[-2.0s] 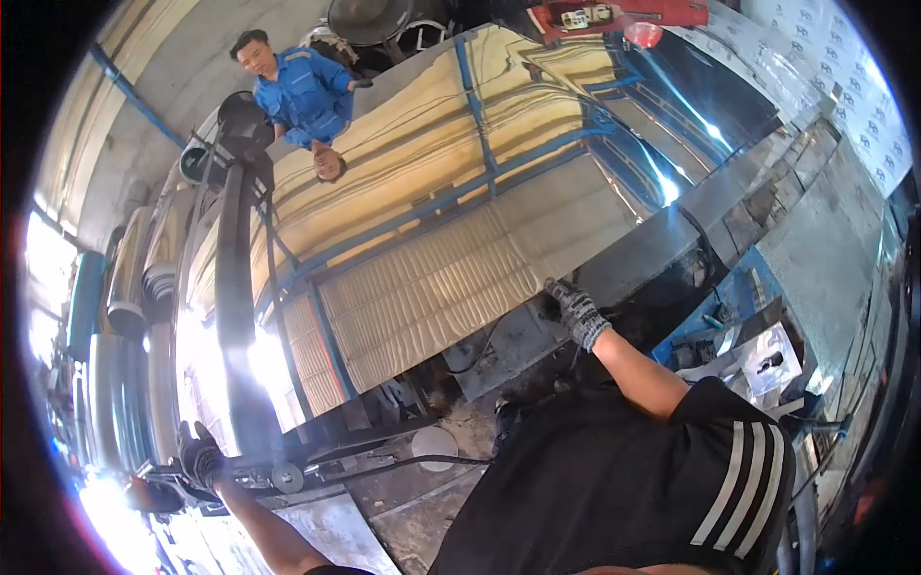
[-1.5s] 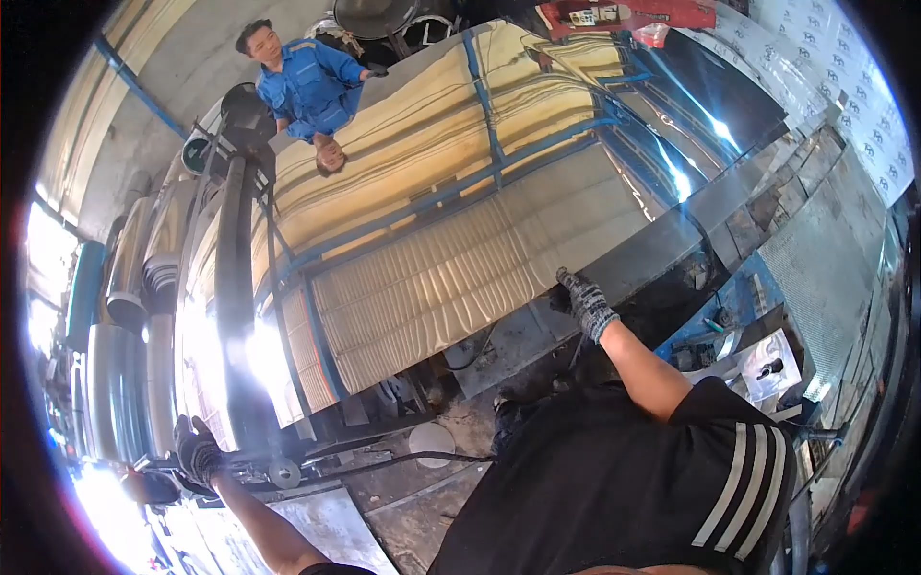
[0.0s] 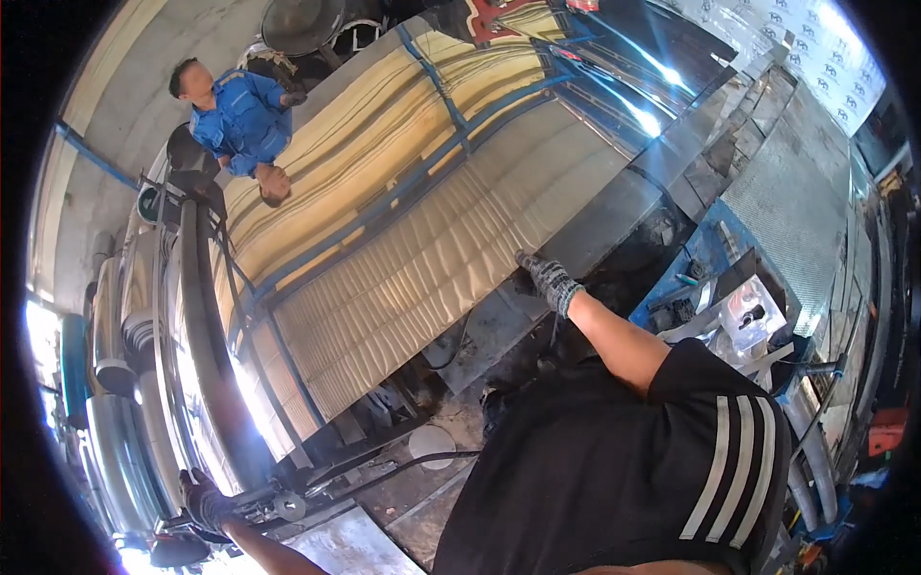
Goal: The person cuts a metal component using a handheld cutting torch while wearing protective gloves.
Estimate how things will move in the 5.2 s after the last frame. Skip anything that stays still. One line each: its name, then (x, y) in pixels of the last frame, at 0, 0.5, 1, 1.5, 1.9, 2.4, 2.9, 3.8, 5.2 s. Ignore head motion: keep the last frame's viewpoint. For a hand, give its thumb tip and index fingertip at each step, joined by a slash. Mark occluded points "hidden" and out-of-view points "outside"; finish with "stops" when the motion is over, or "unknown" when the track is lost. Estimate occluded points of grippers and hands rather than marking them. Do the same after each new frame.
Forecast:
large mirror-finish metal sheet: (410, 208) (413, 194) (419, 191) (420, 188) (423, 185) (423, 189) (419, 191) (420, 194) (386, 233)
left hand: (189, 472)/(183, 476) (187, 466)/(178, 469) (186, 460)/(177, 463) (186, 463)/(176, 464) (189, 464)/(181, 469) (190, 466)/(181, 470) (190, 463)/(181, 468) (194, 471)/(184, 473) (203, 477)/(201, 482)
right hand: (516, 254)/(518, 256) (510, 253)/(511, 258) (504, 254)/(508, 250) (507, 253)/(509, 254) (512, 259)/(514, 253) (515, 255)/(516, 260) (516, 254)/(515, 259) (514, 262)/(514, 255) (555, 274)/(551, 260)

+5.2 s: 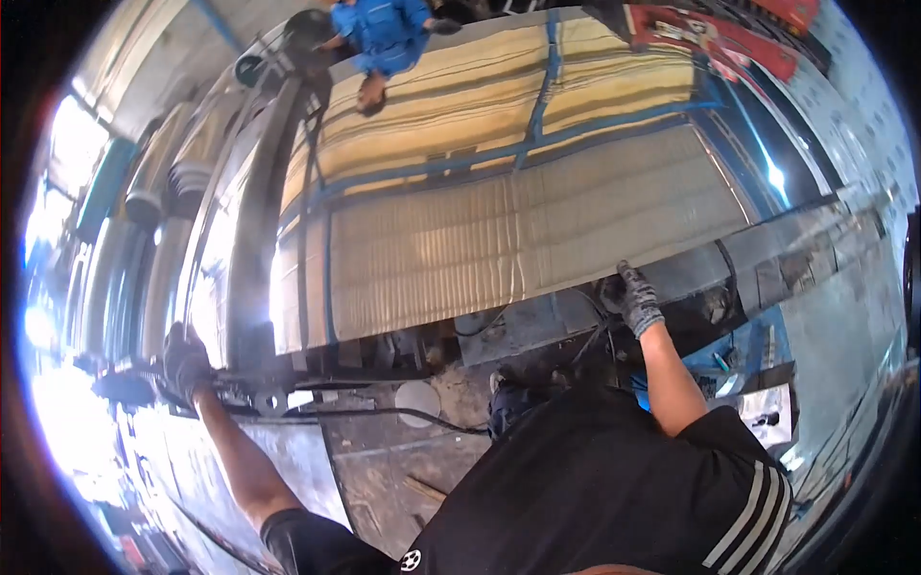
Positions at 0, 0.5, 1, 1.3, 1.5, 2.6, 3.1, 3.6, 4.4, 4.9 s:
large mirror-finish metal sheet: (475, 172) (471, 207) (484, 213) (485, 219) (495, 212) (493, 191) (502, 191) (512, 192) (478, 213) (533, 200)
left hand: (186, 326)/(180, 331) (211, 339)/(200, 337) (229, 353)/(223, 354) (236, 358)/(229, 357) (237, 355)/(230, 355) (186, 375)/(180, 369) unknown
right hand: (615, 282)/(617, 268) (634, 295)/(643, 271) (670, 280)/(671, 265) (678, 271)/(670, 256) (672, 283)/(667, 267) (635, 265)/(644, 249) unknown

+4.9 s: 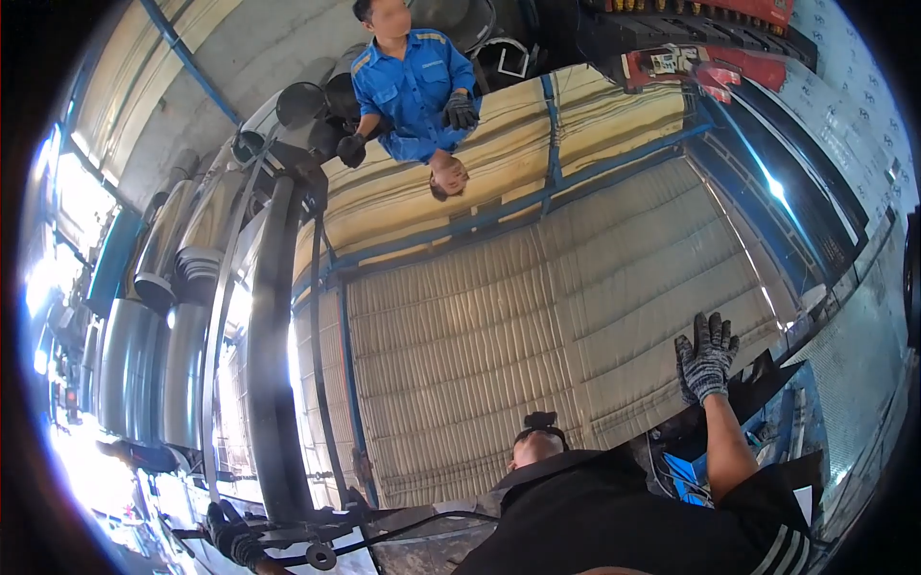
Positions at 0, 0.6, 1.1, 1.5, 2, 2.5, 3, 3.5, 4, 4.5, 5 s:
large mirror-finish metal sheet: (507, 270) (468, 275) (442, 279) (445, 282) (443, 281) (446, 279) (449, 277) stops
left hand: (220, 507)/(213, 507) (212, 479)/(207, 484) (209, 479)/(205, 482) (211, 475)/(205, 478) (208, 474)/(203, 475) stops

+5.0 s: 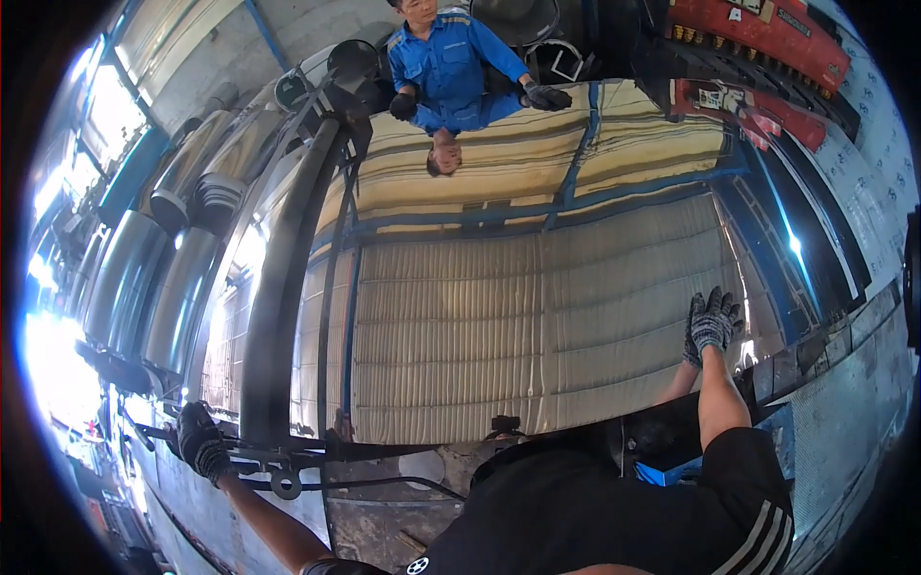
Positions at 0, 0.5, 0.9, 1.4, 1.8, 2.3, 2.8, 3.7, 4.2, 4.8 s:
large mirror-finish metal sheet: (514, 244) (508, 239) (495, 224) (545, 231) (560, 224) (641, 194) (697, 193) (701, 215) (703, 209) (586, 233)
left hand: (194, 413)/(187, 409) (194, 388)/(188, 384) (195, 362)/(188, 354) (267, 339)/(254, 328) (348, 340)/(335, 324) (599, 293)/(601, 266) (622, 258)/(624, 223) (603, 291)/(609, 250) (604, 288)/(605, 251) (653, 334)/(649, 299)
right hand: (700, 297)/(721, 289) (689, 298)/(712, 289) (602, 309)/(629, 289) (589, 308)/(610, 289) (658, 307)/(679, 293) (734, 273)/(753, 270) (785, 215)/(804, 222) (773, 208)/(787, 207) (773, 203)/(788, 202) (806, 284)/(817, 278)

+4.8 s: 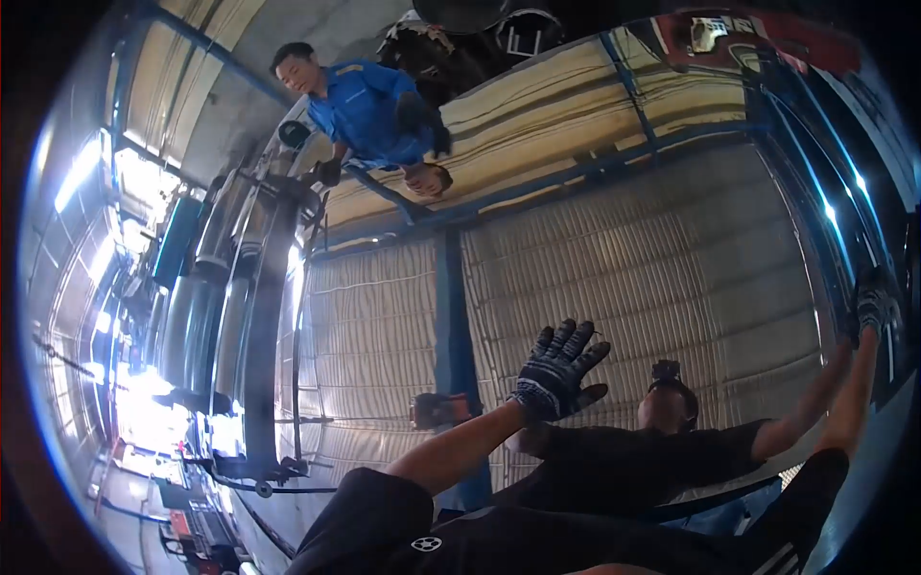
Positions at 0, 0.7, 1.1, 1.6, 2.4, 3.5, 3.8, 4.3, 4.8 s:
large mirror-finish metal sheet: (547, 252) (537, 240) (540, 223) (503, 259) (469, 279) (398, 353) (363, 359) (432, 307) (337, 378)
left hand: (600, 385)/(601, 341) (642, 327)/(639, 288) (694, 338)/(694, 293) (610, 416)/(614, 374) (538, 471)/(540, 426) (456, 469)/(457, 443) (422, 483)/(423, 457) (415, 447)/(416, 424) (254, 374)/(254, 364)
right hand: (862, 273)/(875, 261) (792, 295)/(818, 280) (791, 312)/(818, 295) (726, 371)/(765, 355) (704, 376)/(743, 360) unknown

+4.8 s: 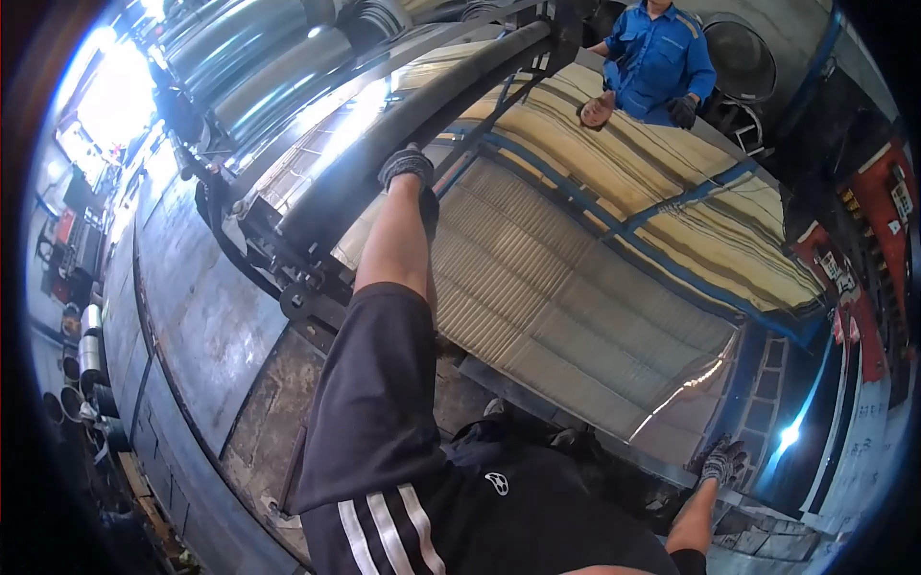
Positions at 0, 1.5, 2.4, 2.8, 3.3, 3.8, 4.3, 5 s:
large mirror-finish metal sheet: (597, 237) (635, 242) (616, 235) (612, 233) (663, 231) (667, 219) (668, 171) (612, 224)
left hand: (423, 163)/(414, 152) (577, 282)/(570, 264) (563, 282)/(558, 263) (546, 267)/(544, 249) (571, 266)/(587, 246) (546, 228)/(567, 212) (535, 157)/(546, 142) (542, 263)/(556, 245)

